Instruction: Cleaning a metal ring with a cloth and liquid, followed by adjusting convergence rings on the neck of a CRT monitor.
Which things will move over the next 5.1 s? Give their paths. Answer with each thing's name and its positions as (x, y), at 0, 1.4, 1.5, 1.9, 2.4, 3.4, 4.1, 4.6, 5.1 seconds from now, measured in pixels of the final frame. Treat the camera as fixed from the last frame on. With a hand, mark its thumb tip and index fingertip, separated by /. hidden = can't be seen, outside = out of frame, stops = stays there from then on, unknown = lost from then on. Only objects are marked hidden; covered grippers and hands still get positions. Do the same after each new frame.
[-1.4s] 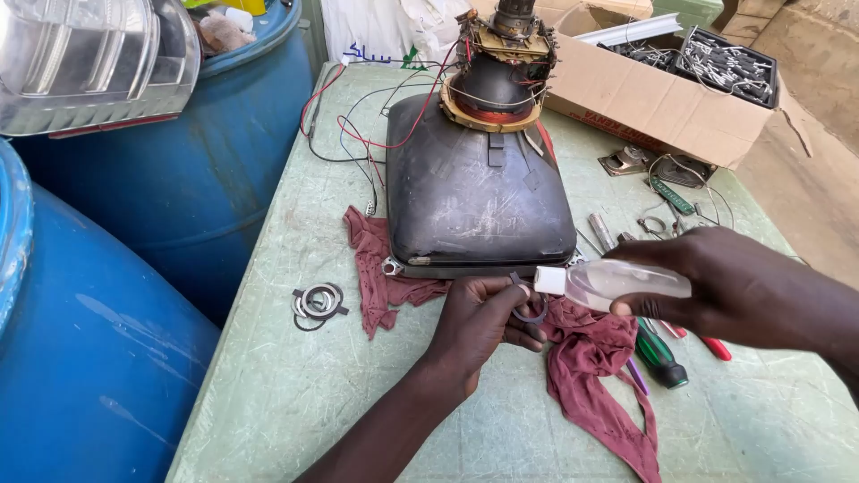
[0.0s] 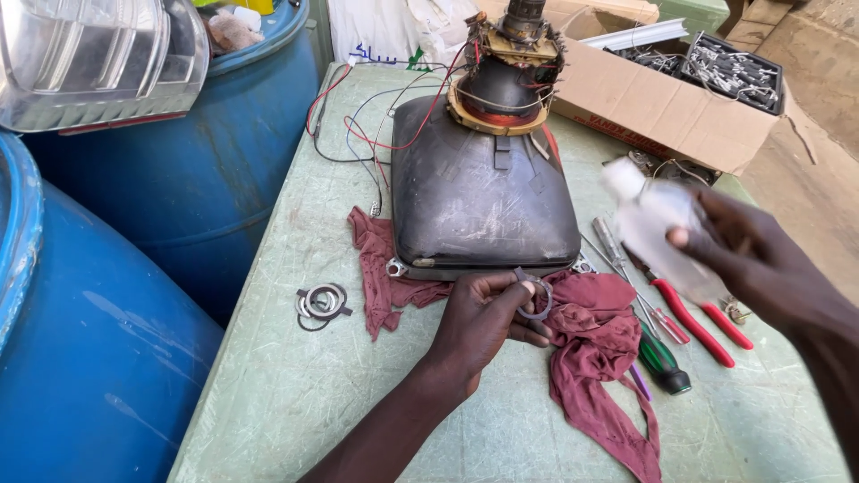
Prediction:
clear plastic bottle with white cap: (664, 235) (615, 157) stops
maroon cloth rag: (597, 352) (618, 327) (610, 327) (571, 334) (616, 365) (576, 345) (581, 351) (575, 352) (571, 356)
left hand: (534, 284)/(545, 304) (521, 279)/(545, 278) (523, 276)/(539, 280) (520, 273)/(544, 281) (525, 270)/(546, 286) (539, 290)/(524, 323) (544, 296)/(520, 323) (543, 286)/(525, 318) (546, 278)/(526, 315)
right hand: (670, 234)/(647, 196) (656, 289)/(659, 290) (646, 271)/(639, 275) (565, 315)/(561, 289) (605, 323)/(612, 318) (559, 304)/(553, 293) (570, 311)/(560, 294) (566, 317)/(554, 307) (564, 317)/(556, 307)

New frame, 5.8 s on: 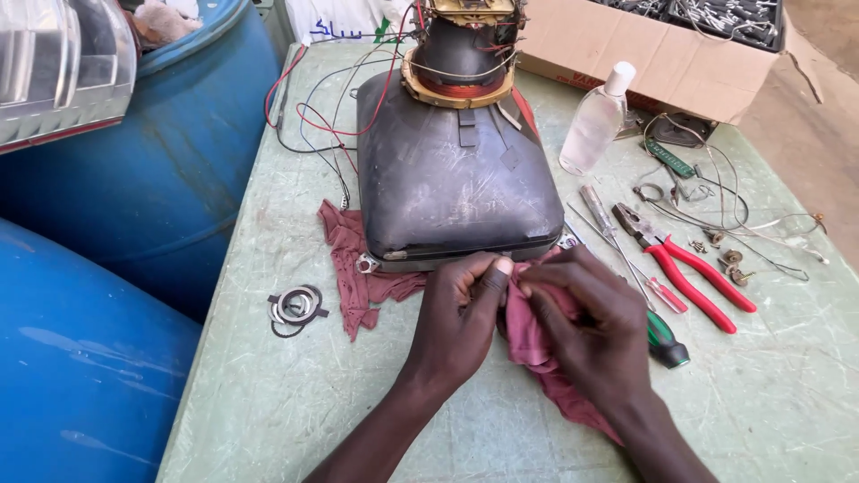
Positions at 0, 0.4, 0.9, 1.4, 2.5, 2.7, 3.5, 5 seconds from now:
maroon cloth rag: (541, 343) (547, 341) (561, 349) (549, 351) (545, 349) (553, 343) (566, 354) (551, 344)
left hand: (508, 258)/(486, 303) (495, 247)/(527, 264) (530, 277)/(545, 273) (530, 285)/(549, 274) (510, 263)/(517, 238) (523, 265)/(535, 245) (532, 275)/(542, 248) (495, 246)/(508, 256)
right hand: (526, 289)/(520, 283) (540, 281)/(536, 276) (545, 282)/(538, 274) (541, 283)/(534, 279) (524, 279)/(511, 253) (529, 261)/(529, 252) (524, 272)/(531, 274) (519, 281)/(514, 275)

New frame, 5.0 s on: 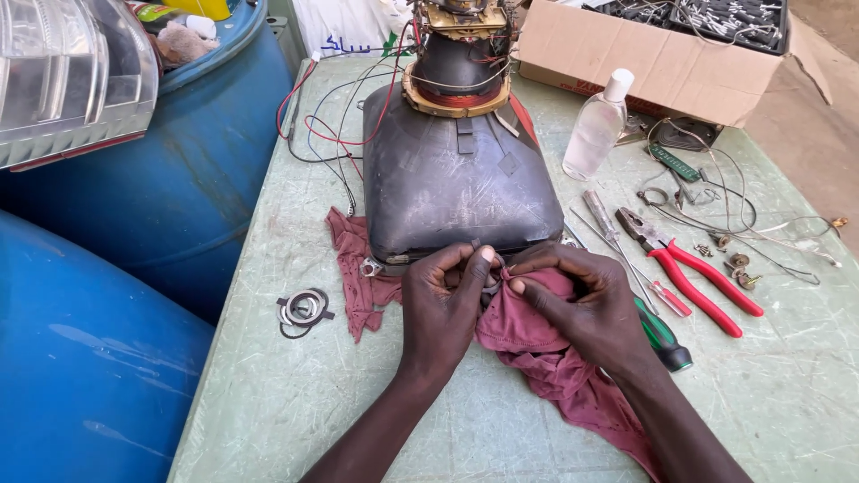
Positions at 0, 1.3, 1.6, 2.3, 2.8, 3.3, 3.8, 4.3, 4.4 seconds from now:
left hand: (486, 248)/(500, 259) (487, 253)/(505, 269) (498, 256)/(515, 269) (495, 247)/(509, 260) (506, 260)/(514, 263) (486, 250)/(493, 250) (508, 258)/(508, 254) (506, 266)/(508, 259) (502, 263)/(511, 257)
right hand: (510, 283)/(505, 277) (502, 287)/(506, 290) (528, 259)/(530, 254) (541, 278)/(528, 265) (525, 270)/(523, 259) (536, 288)/(501, 249) (530, 274)/(519, 249) (509, 290)/(497, 273) (507, 290)/(501, 276)

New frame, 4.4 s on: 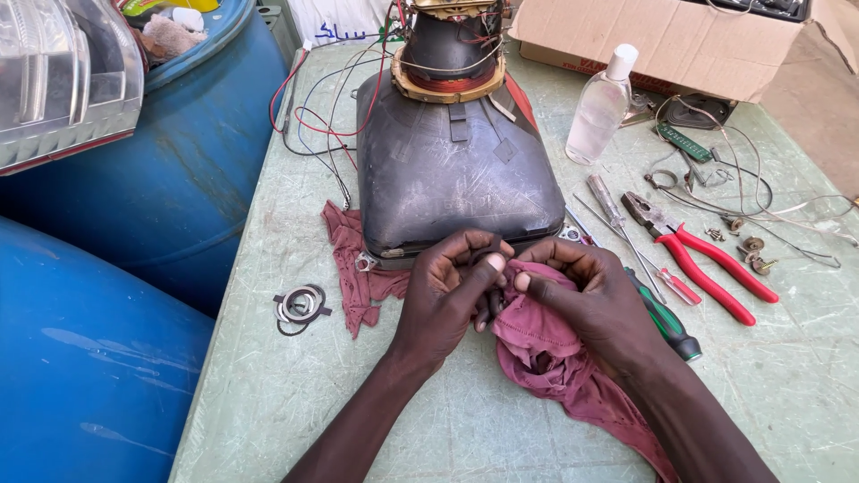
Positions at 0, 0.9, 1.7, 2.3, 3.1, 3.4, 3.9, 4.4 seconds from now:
maroon cloth rag: (548, 346) (543, 340) (523, 349) (519, 349) (523, 350) (524, 349) (522, 348) (534, 347)
left hand: (498, 257)/(508, 250) (483, 247)/(497, 284) (477, 248)/(498, 293) (469, 251)/(489, 294) (478, 251)/(494, 296) (471, 251)/(492, 291) (472, 253)/(489, 296) (467, 246)/(485, 292)
right hand: (504, 285)/(498, 270) (521, 266)/(519, 253) (500, 275)/(494, 271) (498, 275)/(494, 277) (503, 279)/(496, 274) (495, 285)/(489, 283) (495, 286)/(490, 281) (512, 271)/(507, 267)

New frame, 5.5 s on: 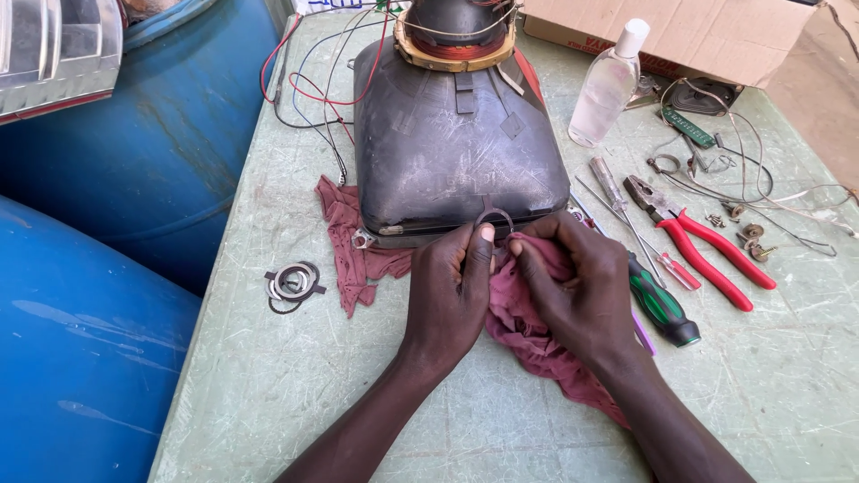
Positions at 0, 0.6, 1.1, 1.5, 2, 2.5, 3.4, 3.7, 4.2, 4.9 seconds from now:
dark ring with tabs: (494, 227) (496, 232) (497, 231) (500, 236) (511, 247) (512, 236) hidden hidden hidden hidden
maroon cloth rag: (532, 329) (527, 335) (536, 327) (552, 317) (551, 325) (557, 320) (552, 323) (549, 323) (550, 329) (549, 335)
left hand: (482, 220)/(493, 272) (484, 227)/(500, 271) (479, 223)/(492, 275) (485, 225)/(494, 282) (498, 232)/(510, 278) (495, 228)/(523, 243) (510, 249)/(540, 259) (510, 250)/(535, 251) (513, 252)/(532, 243) (510, 252)/(530, 265)
right hand: (518, 241)/(516, 241) (506, 253)/(505, 252) (514, 248)/(513, 248) (551, 221)/(546, 215) (527, 241)/(526, 232) (552, 231)/(544, 224) (525, 238)/(532, 226) (522, 240)/(526, 229) (519, 246)/(523, 241) (518, 242)/(521, 236)

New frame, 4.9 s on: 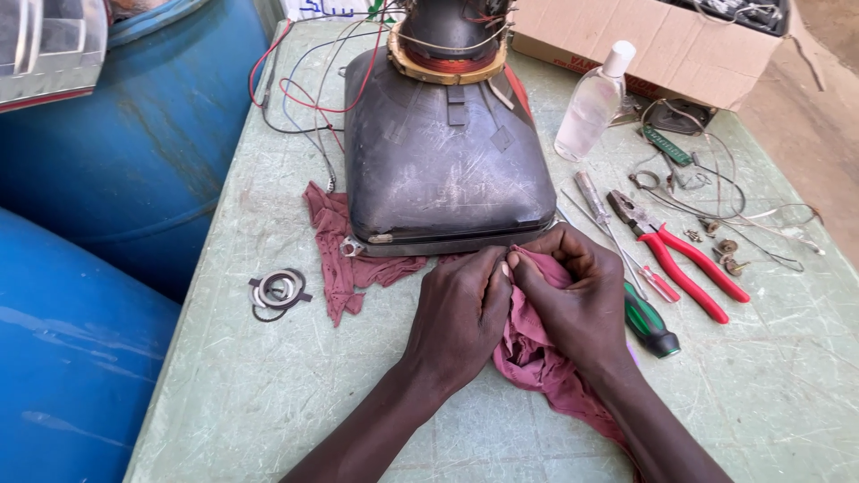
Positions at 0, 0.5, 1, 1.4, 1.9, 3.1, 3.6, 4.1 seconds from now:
maroon cloth rag: (536, 345) (544, 329) (539, 333) (529, 341) (549, 327) (532, 333) stops
left hand: (499, 261)/(517, 274) (490, 248)/(518, 270) (499, 253)/(531, 237) (491, 248)/(519, 267) (485, 247)/(512, 263) (493, 258)/(516, 246) (490, 263)/(509, 244) (490, 263)/(511, 239)
right hand: (507, 251)/(510, 246) (546, 237)/(549, 239) (525, 244)/(528, 232) (505, 248)/(499, 243) (548, 228)/(541, 220) (514, 255)/(506, 249) (497, 263)/(496, 247) (511, 237)/(506, 224)

